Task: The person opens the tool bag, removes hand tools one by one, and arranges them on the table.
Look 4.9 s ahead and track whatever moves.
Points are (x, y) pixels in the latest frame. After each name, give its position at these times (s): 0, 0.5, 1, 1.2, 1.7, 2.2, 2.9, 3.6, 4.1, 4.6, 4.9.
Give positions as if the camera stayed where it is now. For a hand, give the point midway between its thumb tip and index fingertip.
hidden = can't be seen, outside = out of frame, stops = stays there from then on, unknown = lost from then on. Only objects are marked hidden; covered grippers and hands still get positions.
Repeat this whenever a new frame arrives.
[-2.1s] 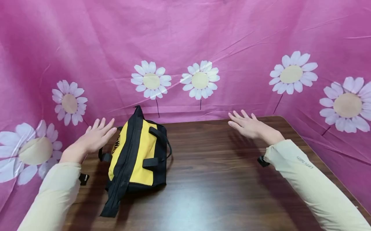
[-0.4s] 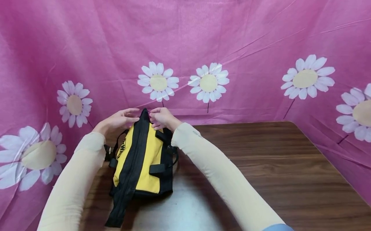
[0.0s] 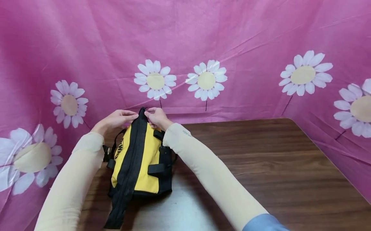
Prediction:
black and yellow tool bag: (141, 162) (141, 162) (141, 163) (141, 162) (141, 163) (141, 164) (141, 163) (142, 153) (142, 155) stops
left hand: (140, 115) (141, 113) (140, 118) (139, 120) (142, 111) (144, 112) (142, 111) (140, 106) (139, 110) (131, 134) (132, 136)
right hand: (147, 111) (147, 108) (145, 114) (144, 114) (143, 115) (144, 116) (144, 117) (138, 142) (136, 154) stops

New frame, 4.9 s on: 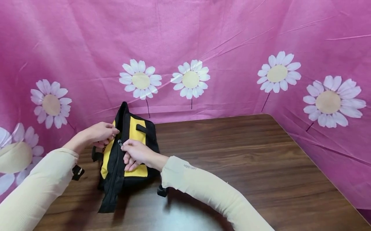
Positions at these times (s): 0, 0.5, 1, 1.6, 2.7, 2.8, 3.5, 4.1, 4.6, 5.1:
black and yellow tool bag: (128, 155) (129, 155) (125, 152) (125, 153) (126, 154) (126, 154) (125, 153) (121, 150) (120, 152) (121, 157)
left hand: (118, 134) (113, 133) (98, 130) (102, 126) (108, 135) (108, 135) (106, 140) (96, 141) (92, 150) (92, 171)
right hand: (123, 152) (120, 173) (112, 205) (108, 181) (116, 139) (115, 142) (130, 144) (146, 136) (151, 147) (148, 155)

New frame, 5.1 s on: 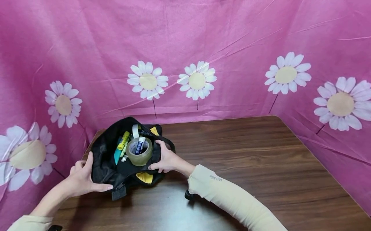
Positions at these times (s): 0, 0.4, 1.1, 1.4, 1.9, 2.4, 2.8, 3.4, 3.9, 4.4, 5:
large roll of clear packing tape: (139, 151) (139, 151) (139, 151) (139, 151) (139, 151) (136, 150) (133, 152) (132, 153) (129, 151) (124, 138) (127, 130)
left hand: (100, 169) (107, 169) (106, 167) (100, 163) (104, 159) (106, 166) (107, 165) (109, 166) (108, 167) (106, 166) (103, 164)
right hand: (154, 154) (155, 156) (152, 153) (149, 144) (144, 148) (142, 151) (139, 152) (136, 154) (133, 150) (128, 136) (134, 127)

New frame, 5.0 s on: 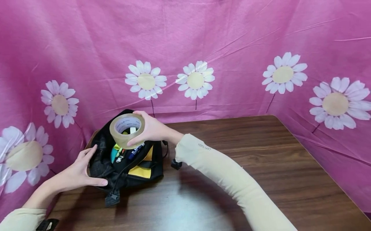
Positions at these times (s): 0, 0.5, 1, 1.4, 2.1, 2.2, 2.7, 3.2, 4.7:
large roll of clear packing tape: (127, 130) (160, 122) (176, 127) (178, 135) (178, 139) stops
left hand: (101, 165) (95, 159) (94, 160) (95, 161) (96, 161) (96, 162) (97, 162) (97, 161) (97, 159)
right hand: (133, 127) (164, 119) (181, 125) (183, 133) (183, 139) (183, 139) (184, 138) (177, 119) (131, 146)

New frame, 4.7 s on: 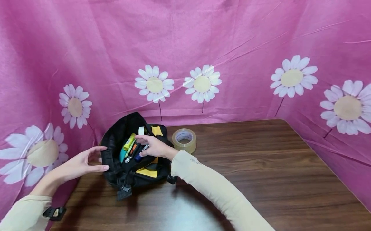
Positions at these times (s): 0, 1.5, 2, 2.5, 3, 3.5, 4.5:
blue and white glue stick: (141, 154) (137, 160) (136, 161) (136, 160) (135, 161) (141, 154) (203, 125)
right hand: (139, 147) (141, 160) (140, 162) (139, 163) (142, 164) (143, 153) (210, 121)

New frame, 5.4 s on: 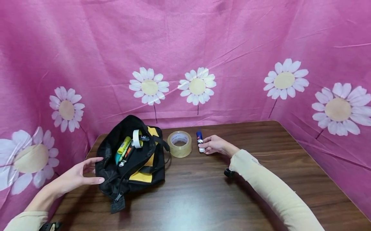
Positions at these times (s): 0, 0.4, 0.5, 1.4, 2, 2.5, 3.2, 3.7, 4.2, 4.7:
right hand: (204, 146) (202, 146) (203, 146) (204, 144) (206, 141) (204, 129) (160, 123) (135, 136) (136, 140) (138, 142)

